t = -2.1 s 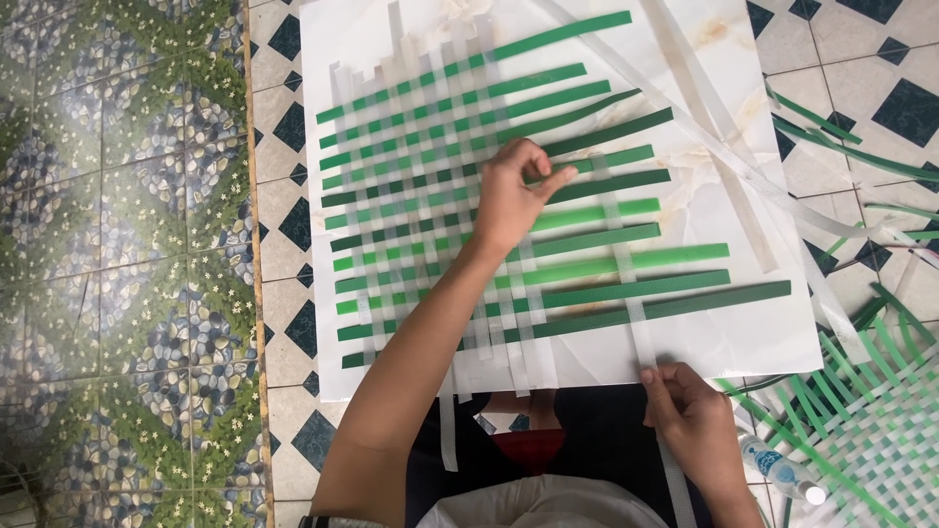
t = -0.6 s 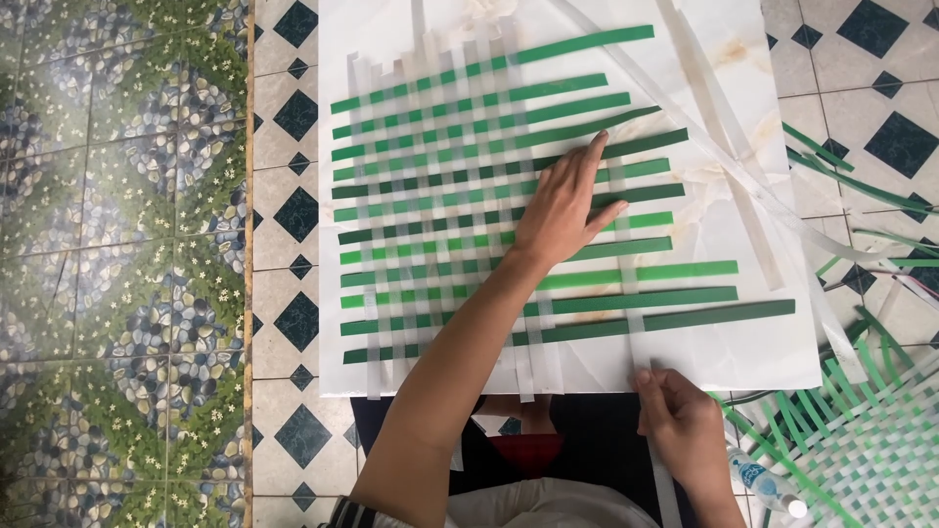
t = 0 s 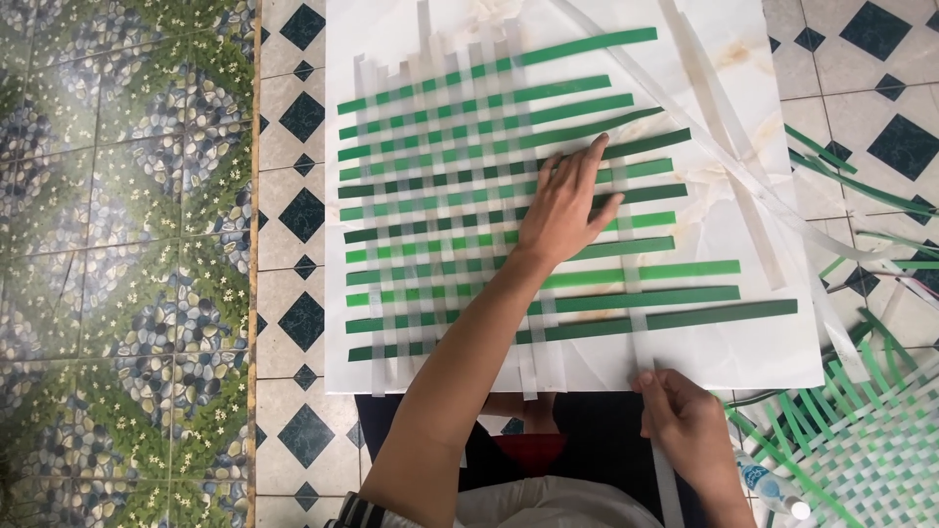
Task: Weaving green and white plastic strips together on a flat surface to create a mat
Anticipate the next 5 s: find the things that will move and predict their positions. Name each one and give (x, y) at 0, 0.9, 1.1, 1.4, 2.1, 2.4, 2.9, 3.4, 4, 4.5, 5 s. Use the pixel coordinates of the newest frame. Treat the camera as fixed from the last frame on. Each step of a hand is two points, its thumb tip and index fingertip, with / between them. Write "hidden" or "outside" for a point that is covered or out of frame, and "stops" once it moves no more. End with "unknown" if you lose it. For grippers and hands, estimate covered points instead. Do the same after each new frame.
translucent white plastic strip: (637, 314) (640, 314) (641, 314) (632, 315) (625, 302) (616, 303) (618, 300) (617, 291) stops
left hand: (618, 194)/(603, 140) (596, 188)/(611, 140) (597, 193)/(617, 139) (598, 194)/(616, 140) (645, 168)/(629, 129) (644, 169)/(630, 127) (597, 161)/(617, 108) (570, 122)/(575, 73) (553, 130)/(586, 85) (565, 129)/(589, 95) (565, 136)/(581, 87)
right hand: (646, 378)/(632, 398) (644, 361)/(629, 377) (644, 362)/(628, 375) (631, 361)/(609, 374) (618, 348)/(591, 360) (612, 346)/(589, 361) (621, 346)/(604, 364) (628, 351)/(605, 362) (624, 348)/(617, 362) (632, 356)/(631, 358) (626, 344)/(606, 367)

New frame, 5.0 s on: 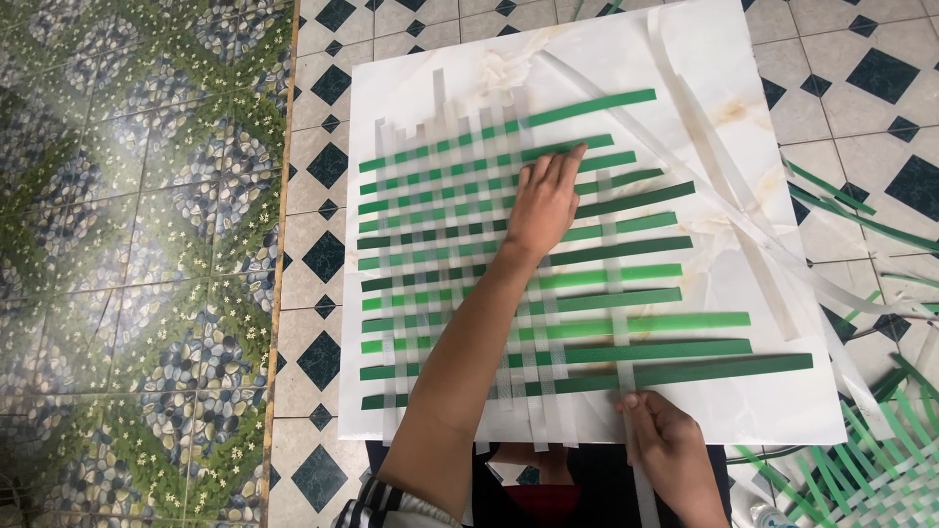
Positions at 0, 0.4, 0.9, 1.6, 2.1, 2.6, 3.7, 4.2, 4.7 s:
translucent white plastic strip: (621, 334) (622, 336) (614, 333) (607, 333) (604, 332) (590, 329) stops
right hand: (634, 396)/(615, 418) (639, 413)/(623, 426) (619, 409)/(606, 418) (613, 401)/(607, 421) (605, 405)/(596, 423) (592, 398)/(574, 417) (593, 396)/(582, 420) (594, 395)/(585, 423) (587, 394)/(570, 413)

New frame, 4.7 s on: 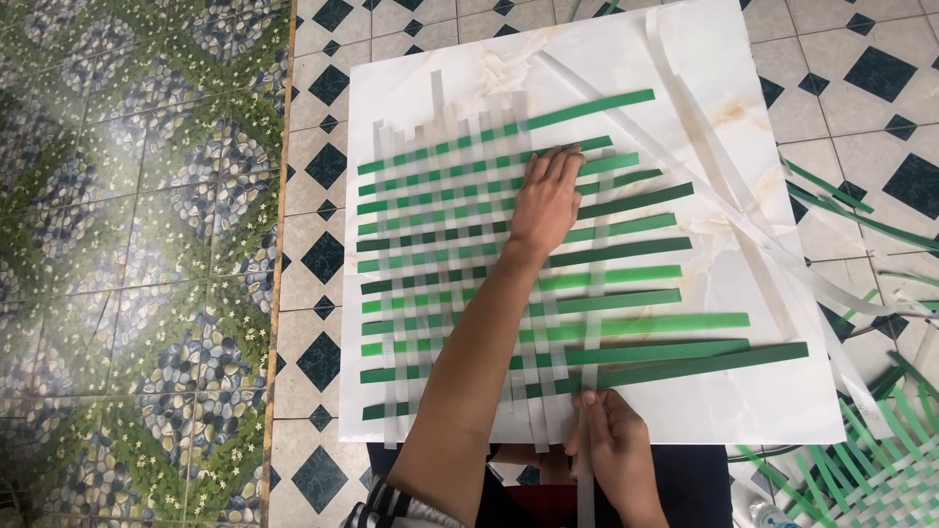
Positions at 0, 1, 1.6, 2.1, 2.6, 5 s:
translucent white plastic strip: (593, 327) (597, 325) (600, 323) (594, 320) (593, 315) (583, 261)
left hand: (569, 191)/(583, 162) (571, 190)/(582, 160) (571, 190)/(583, 161) (571, 191)/(584, 154) (570, 184)/(572, 150) (504, 138)/(474, 82)
right hand: (590, 394)/(573, 413) (591, 395)/(563, 418) (597, 390)/(574, 418) (598, 391)/(585, 429) (609, 420)/(590, 447) (613, 404)/(602, 413)

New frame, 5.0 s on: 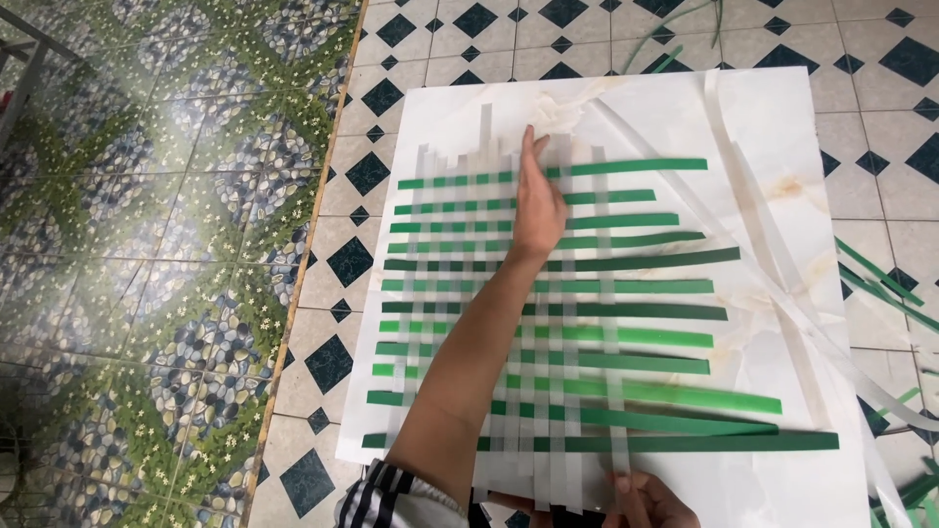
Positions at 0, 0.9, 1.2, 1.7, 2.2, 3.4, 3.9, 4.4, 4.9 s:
translucent white plastic strip: (609, 320) (598, 332) (592, 343) (574, 333) (574, 329) (574, 329) (574, 329) (574, 317) (580, 315)
left hand: (547, 185)/(526, 127) (573, 341)/(560, 278) (564, 331)/(561, 281) (572, 337)/(560, 281) (562, 332)/(557, 289) (424, 442)/(438, 399) (457, 408)/(444, 339) (514, 414)/(493, 330) (516, 416)/(497, 330)
right hand: (620, 477)/(606, 484) (605, 470)/(586, 491) (604, 486)/(589, 514) (578, 482)/(569, 516) (628, 498)/(625, 506) (602, 475)/(600, 459) (578, 437)/(592, 355) (568, 376)/(578, 318) (591, 396)/(590, 305)

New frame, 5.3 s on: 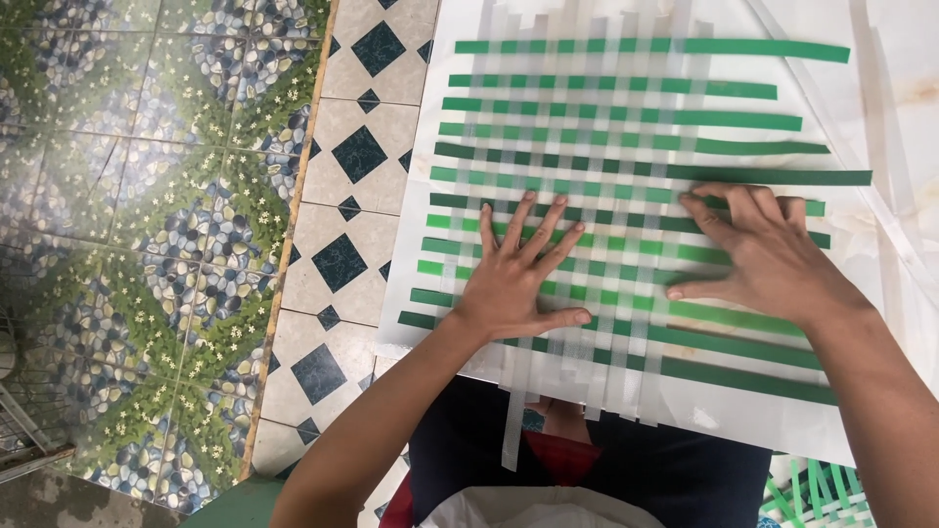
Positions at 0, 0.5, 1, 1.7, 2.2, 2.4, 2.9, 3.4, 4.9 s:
translucent white plastic strip: (676, 216) (668, 219) (671, 224) (680, 200) (672, 196) (672, 189) (668, 189) (662, 209) (662, 246)
left hand: (591, 324)/(584, 225) (590, 329)/(584, 227) (591, 317)/(586, 230) (598, 307)/(593, 222) (591, 311)/(587, 220) (591, 311)/(586, 219) (588, 316)/(584, 222) (586, 305)/(583, 227) (415, 265)/(428, 223)
right hand: (670, 299)/(681, 198) (661, 295)/(674, 200) (662, 297)/(673, 202) (640, 389)/(662, 244) (636, 376)/(661, 222) (638, 374)/(659, 215) (633, 364)/(660, 206) (636, 359)/(662, 212) (642, 318)/(676, 252)

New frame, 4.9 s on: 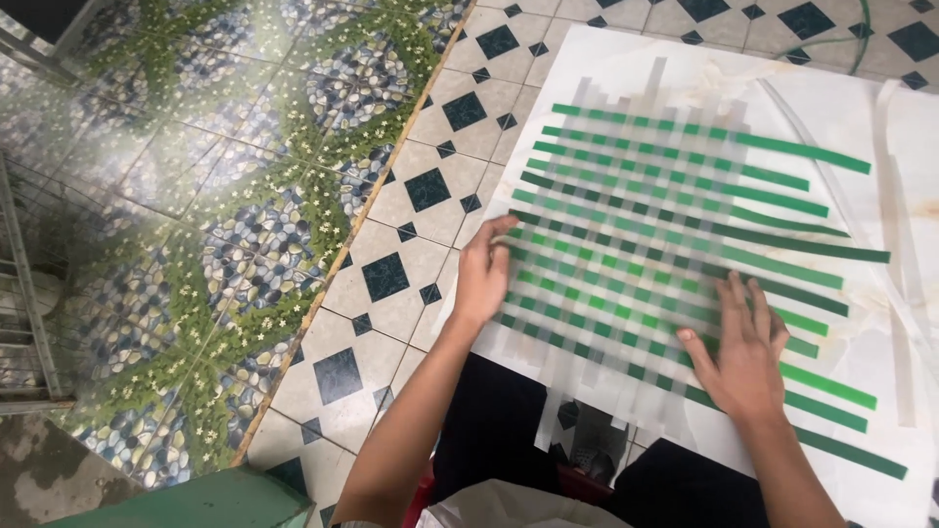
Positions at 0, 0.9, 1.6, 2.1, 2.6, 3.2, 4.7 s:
left hand: (498, 254)/(516, 224) (535, 288)/(532, 257) (536, 289)/(532, 258) (534, 289)/(531, 258) (536, 289)/(532, 258) (534, 291)/(532, 261) (557, 297)/(549, 261)
right hand: (681, 332)/(714, 286) (688, 328)/(711, 299) (691, 328)/(708, 314) (689, 327)/(707, 310) (691, 327)/(712, 306) (688, 332)/(707, 314) outside

